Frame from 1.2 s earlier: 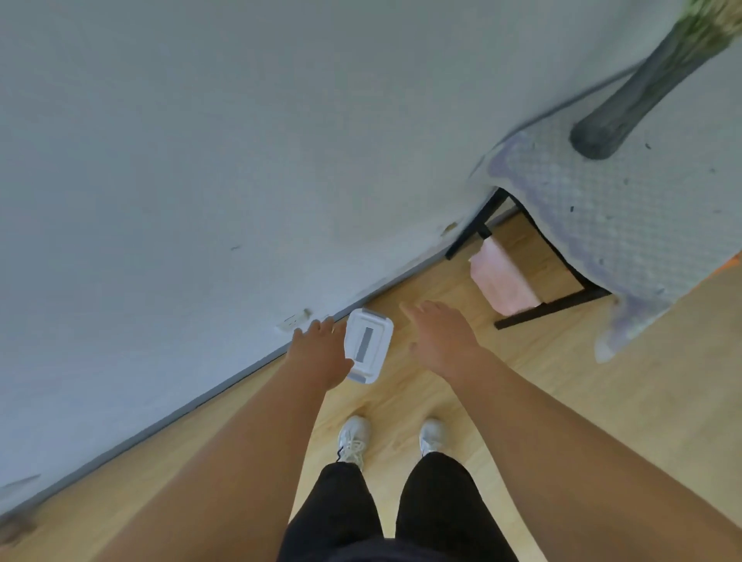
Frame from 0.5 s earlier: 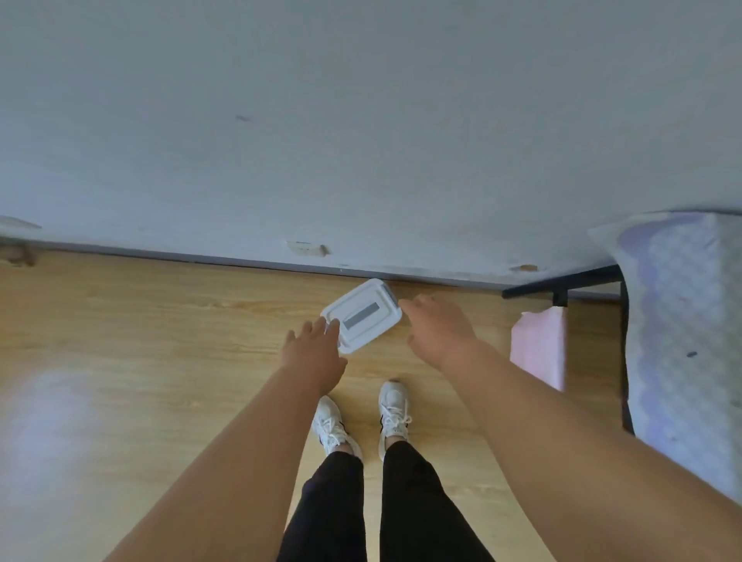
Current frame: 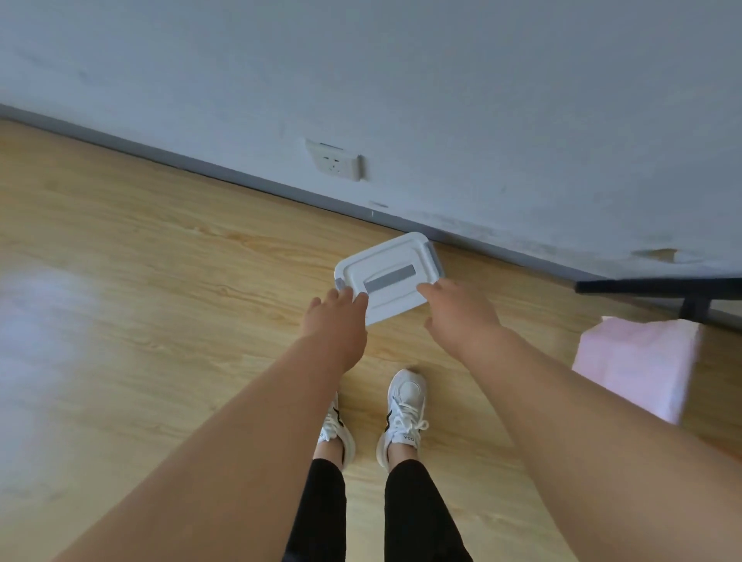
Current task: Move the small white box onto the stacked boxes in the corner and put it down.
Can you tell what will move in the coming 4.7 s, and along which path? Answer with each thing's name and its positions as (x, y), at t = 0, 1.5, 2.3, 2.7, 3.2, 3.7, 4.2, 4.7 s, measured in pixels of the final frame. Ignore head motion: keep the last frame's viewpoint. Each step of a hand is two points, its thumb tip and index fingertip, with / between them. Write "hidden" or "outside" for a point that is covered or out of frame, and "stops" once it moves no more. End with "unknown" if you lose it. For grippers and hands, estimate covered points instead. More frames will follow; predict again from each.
small white box with gray handle: (388, 278) (387, 283) (263, 303) outside outside hidden hidden hidden
left hand: (358, 323)/(362, 286) (374, 292)/(372, 278) (236, 310)/(235, 301) outside unknown
right hand: (435, 311)/(421, 286) (396, 285)/(391, 274) (279, 286)/(263, 282) outside unknown

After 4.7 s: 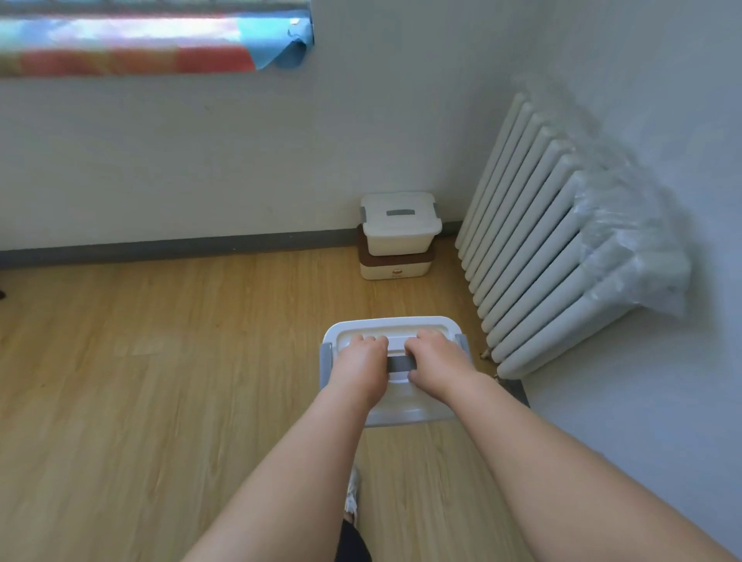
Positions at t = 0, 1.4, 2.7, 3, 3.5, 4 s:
small white box with gray handle: (398, 367) (400, 160) (403, 184) stops
left hand: (377, 360)/(380, 354) (388, 155)/(391, 154) (394, 182)/(396, 179) (394, 184)/(396, 179) (396, 186)/(396, 180) (392, 188)/(394, 174)
right hand: (415, 363)/(413, 357) (410, 158)/(406, 156) (413, 180)/(406, 181) (414, 181)/(406, 180) stops

